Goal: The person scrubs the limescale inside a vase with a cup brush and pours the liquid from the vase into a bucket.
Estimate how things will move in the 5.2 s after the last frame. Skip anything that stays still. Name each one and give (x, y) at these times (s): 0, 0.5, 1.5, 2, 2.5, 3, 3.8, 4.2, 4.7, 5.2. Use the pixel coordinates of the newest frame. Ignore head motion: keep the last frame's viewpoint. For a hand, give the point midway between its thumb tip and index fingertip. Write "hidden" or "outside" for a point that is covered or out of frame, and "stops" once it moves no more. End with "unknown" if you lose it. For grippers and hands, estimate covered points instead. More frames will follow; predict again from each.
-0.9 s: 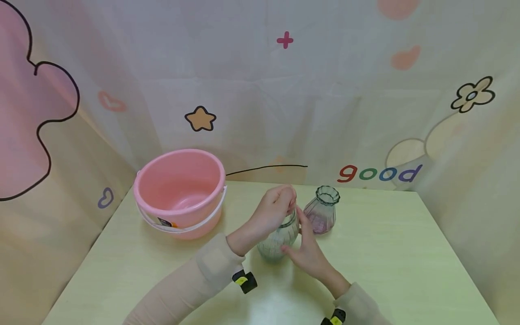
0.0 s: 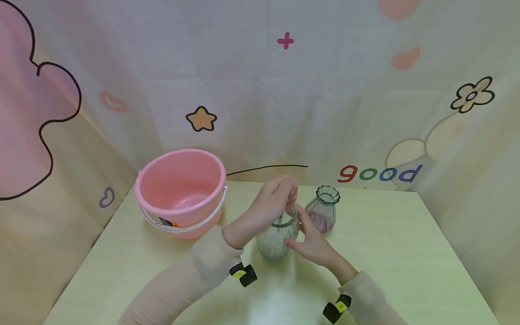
blue-handled cup brush with white sponge head: (279, 226) (282, 213) (279, 227) (278, 226) (281, 219) (282, 213) (280, 229) stops
left hand: (289, 189) (294, 168) (287, 189) (287, 189) (291, 177) (289, 170) (288, 194) stops

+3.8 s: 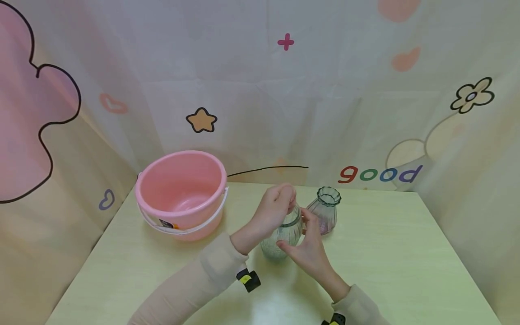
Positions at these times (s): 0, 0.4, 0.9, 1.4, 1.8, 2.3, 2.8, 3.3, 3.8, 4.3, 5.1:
blue-handled cup brush with white sponge head: (281, 230) (282, 230) (282, 231) (283, 231) (283, 227) (283, 215) (284, 210) (284, 223) (284, 230) (284, 228) (287, 217)
left hand: (290, 195) (289, 195) (292, 196) (292, 197) (291, 189) (291, 172) (291, 168) (293, 180) (294, 194) (297, 191) (301, 173)

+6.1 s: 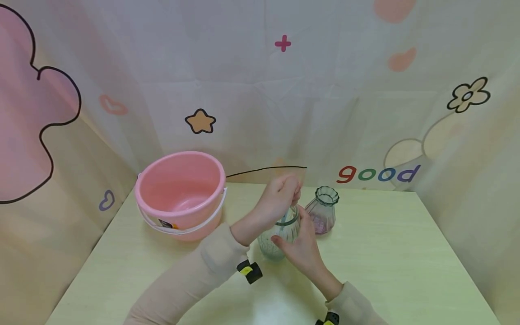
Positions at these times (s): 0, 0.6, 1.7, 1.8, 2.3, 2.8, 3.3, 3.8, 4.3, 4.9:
blue-handled cup brush with white sponge head: (282, 225) (281, 228) (283, 223) (283, 220) (285, 211) (284, 217) (283, 225) (281, 228) (280, 220) (281, 212)
left hand: (292, 188) (290, 192) (293, 182) (293, 179) (296, 167) (295, 174) (293, 185) (291, 192) (287, 180) (288, 169)

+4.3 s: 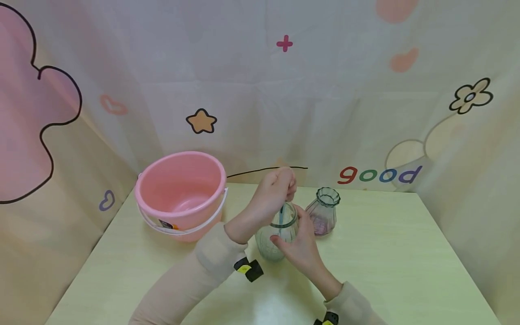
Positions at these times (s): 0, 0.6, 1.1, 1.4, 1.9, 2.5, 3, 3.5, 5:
left hand: (288, 181) (290, 170) (288, 171) (289, 177) (289, 192) (294, 186) (297, 175) (295, 177) (292, 184)

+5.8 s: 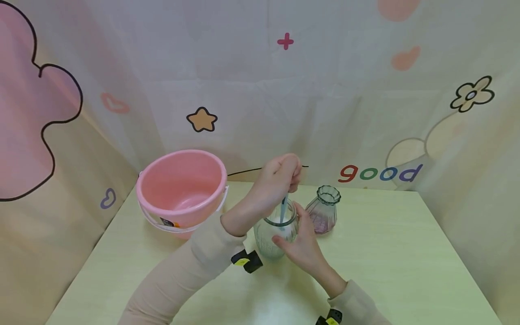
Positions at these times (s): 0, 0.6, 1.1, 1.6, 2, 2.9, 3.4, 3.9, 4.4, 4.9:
blue-handled cup brush with white sponge head: (283, 212) (282, 223) (280, 230) (281, 225) (282, 219) (282, 221) (281, 226) (280, 226) (281, 223) (282, 215)
left hand: (293, 171) (293, 185) (290, 193) (291, 188) (290, 179) (292, 182) (291, 191) (290, 190) (290, 185) (291, 172)

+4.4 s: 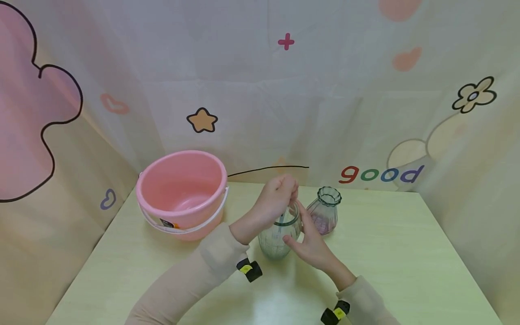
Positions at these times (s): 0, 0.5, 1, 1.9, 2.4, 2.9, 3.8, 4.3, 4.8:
blue-handled cup brush with white sponge head: (281, 225) (283, 216) (284, 212) (283, 226) (282, 225) (284, 222) (286, 212) (284, 219) (282, 225)
left hand: (290, 187) (291, 173) (294, 170) (294, 190) (292, 189) (294, 184) (295, 169) (295, 178) (294, 186)

